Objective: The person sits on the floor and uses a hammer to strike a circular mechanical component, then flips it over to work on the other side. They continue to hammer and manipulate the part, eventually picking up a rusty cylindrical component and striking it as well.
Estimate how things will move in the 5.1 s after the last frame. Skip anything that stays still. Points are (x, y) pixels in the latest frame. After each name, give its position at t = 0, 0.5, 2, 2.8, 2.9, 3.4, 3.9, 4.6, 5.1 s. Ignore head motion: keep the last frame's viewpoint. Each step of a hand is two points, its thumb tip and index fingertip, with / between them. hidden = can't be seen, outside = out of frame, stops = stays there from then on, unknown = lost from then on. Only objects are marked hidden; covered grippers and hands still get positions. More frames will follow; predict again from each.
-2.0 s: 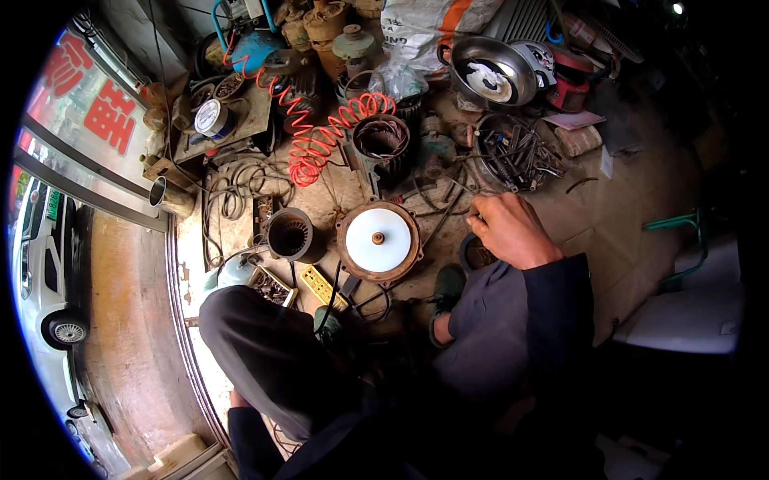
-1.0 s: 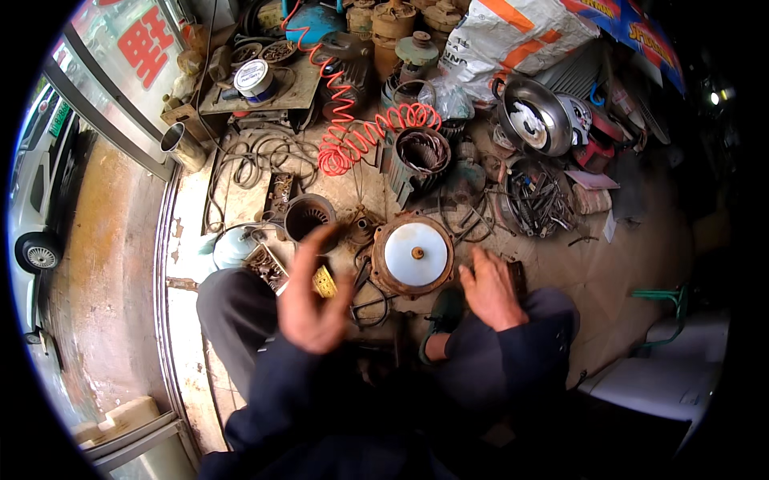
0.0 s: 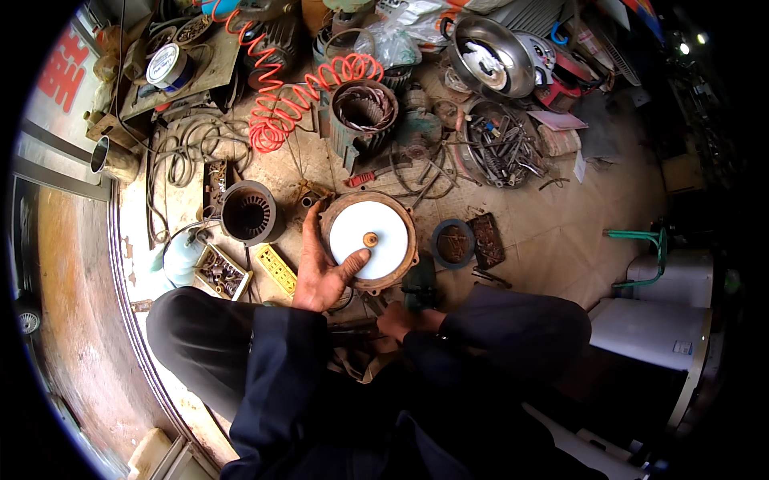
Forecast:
claw hammer with wooden handle: (383, 316) (453, 304) (432, 193) (380, 171) (380, 144) (464, 168) (517, 154) (529, 163) (538, 166)
left hand: (369, 254)/(320, 201) (365, 250)/(317, 201) (382, 259)/(328, 219) (383, 263)/(327, 218) (383, 264)/(326, 218) (372, 254)/(326, 214) (358, 249)/(321, 212) (374, 287)/(301, 217) (381, 277)/(314, 210)
right hand: (381, 328)/(386, 312) (445, 322)/(458, 316) (437, 215)/(456, 218) (392, 173)/(393, 166) (384, 159)/(388, 151) (453, 168)/(449, 169) (512, 115)/(502, 135) (534, 112)/(517, 126) (540, 118)/(525, 130)

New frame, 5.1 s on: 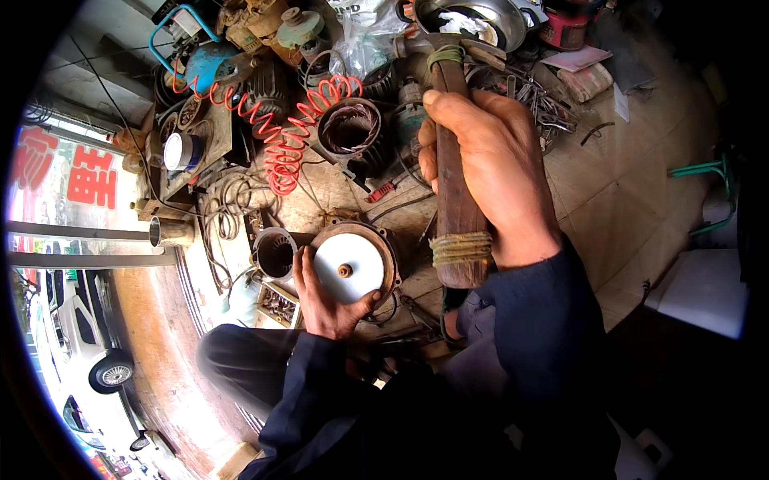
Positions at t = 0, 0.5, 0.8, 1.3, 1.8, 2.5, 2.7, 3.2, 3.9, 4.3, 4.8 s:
claw hammer with wooden handle: (455, 156) (451, 150) (441, 157) (443, 159) (439, 183) hidden hidden hidden hidden (365, 369) (365, 369)
left hand: (380, 296)/(305, 248) (365, 296)/(307, 252) (372, 301)/(302, 251) (379, 300)/(303, 249) (335, 323)/(317, 295) (385, 339)/(375, 332) (383, 338)/(370, 330) (384, 332)/(368, 317) (369, 316)/(333, 283) (358, 319)/(334, 285) (356, 316)/(338, 288)
right hand: (425, 94)/(423, 116) (425, 91)/(420, 113) (416, 98)/(417, 120) (413, 90)/(413, 116) (447, 100)/(445, 121) (461, 273)/(459, 279) (439, 312)/(443, 310) (434, 334)/(440, 329) (386, 311)/(418, 238) (373, 307)/(408, 237) (377, 303)/(409, 236)

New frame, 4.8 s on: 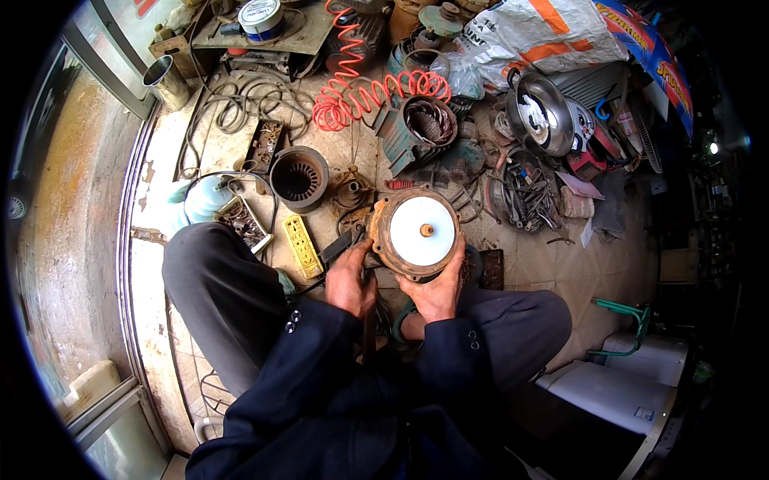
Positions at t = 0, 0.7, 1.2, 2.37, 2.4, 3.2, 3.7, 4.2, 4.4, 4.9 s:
left hand: (369, 276)/(368, 242) (368, 252)/(377, 195) (367, 255)/(374, 196) (380, 266)/(380, 191) (379, 265)/(379, 190) (379, 261)/(385, 189) (377, 262)/(380, 192) stops

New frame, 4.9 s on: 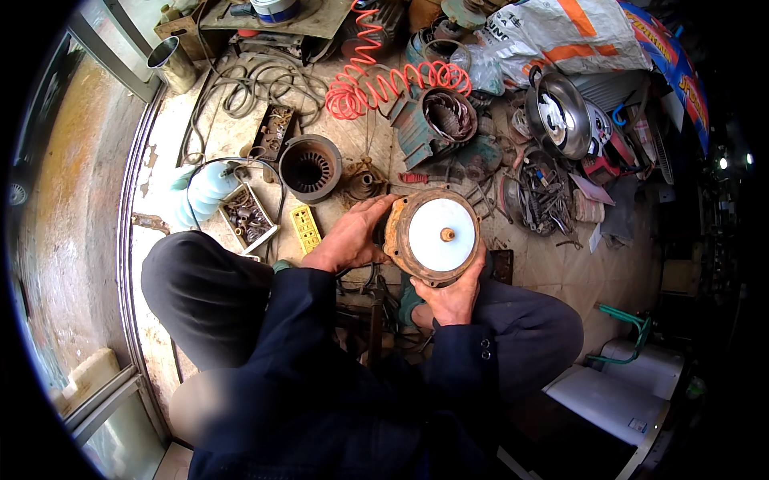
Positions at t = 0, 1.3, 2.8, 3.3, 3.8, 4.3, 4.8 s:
left hand: (386, 261)/(393, 194) (386, 261)/(394, 194) (383, 260)/(395, 195) (386, 261)/(392, 196) (388, 264)/(390, 197) (393, 270)/(387, 205) (401, 279)/(379, 221)
right hand: (414, 280)/(479, 234) (411, 276)/(477, 232) (412, 277)/(477, 235) (413, 276)/(476, 236) (419, 276)/(477, 229) (422, 277)/(474, 221) (439, 277)/(474, 211)

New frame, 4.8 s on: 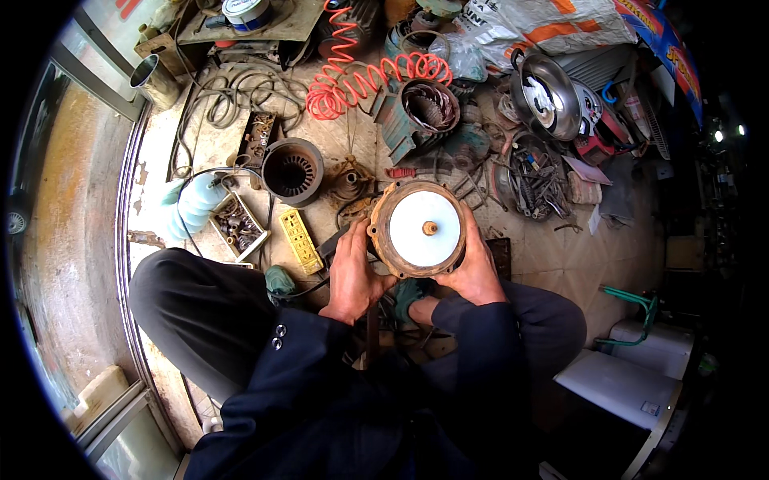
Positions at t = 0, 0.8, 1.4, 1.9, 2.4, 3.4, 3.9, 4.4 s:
left hand: (392, 276)/(365, 218) (400, 280)/(379, 242) (378, 261)/(385, 181) (376, 255)/(379, 192) (371, 256)/(375, 192) (366, 261)/(373, 191) (376, 262)/(380, 195) (373, 263)/(384, 198)
right hand: (430, 272)/(463, 201) (447, 259)/(461, 187) (399, 274)/(467, 229) (400, 273)/(464, 229) (401, 273)/(466, 230) (399, 272)/(466, 235) (402, 273)/(467, 233) (401, 279)/(467, 235)

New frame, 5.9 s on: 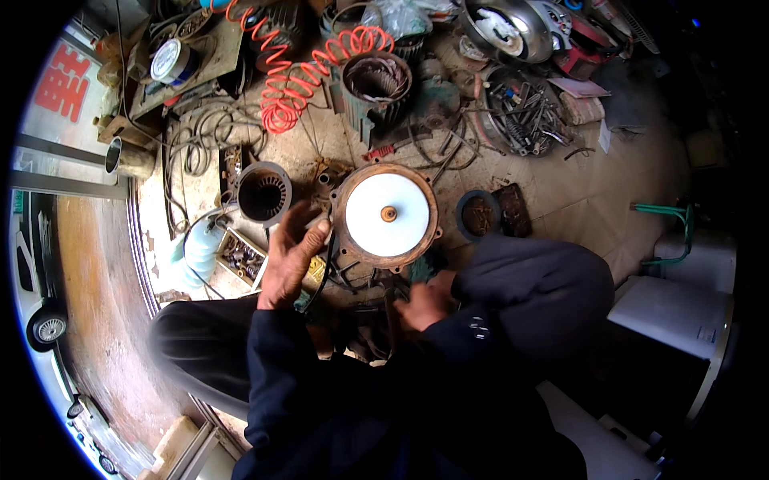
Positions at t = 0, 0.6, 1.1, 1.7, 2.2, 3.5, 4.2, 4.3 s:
claw hammer with wooden handle: (394, 319) (407, 297) (445, 267) (485, 295) (448, 324) (395, 190) (486, 230) (493, 237)
left hand: (327, 225)/(310, 202) (345, 222)/(343, 216) (353, 222)/(348, 205) (351, 224)/(345, 211) (345, 222)/(344, 208) (355, 224)/(349, 209) (343, 225)/(343, 209) (343, 224)/(344, 209)
right hand: (395, 301)/(412, 297) (404, 309)/(411, 309) (446, 283)/(465, 286) (480, 290)/(498, 279) (438, 335)/(459, 325) (410, 197)/(434, 196) (473, 230)/(487, 234) (471, 238)/(487, 241)

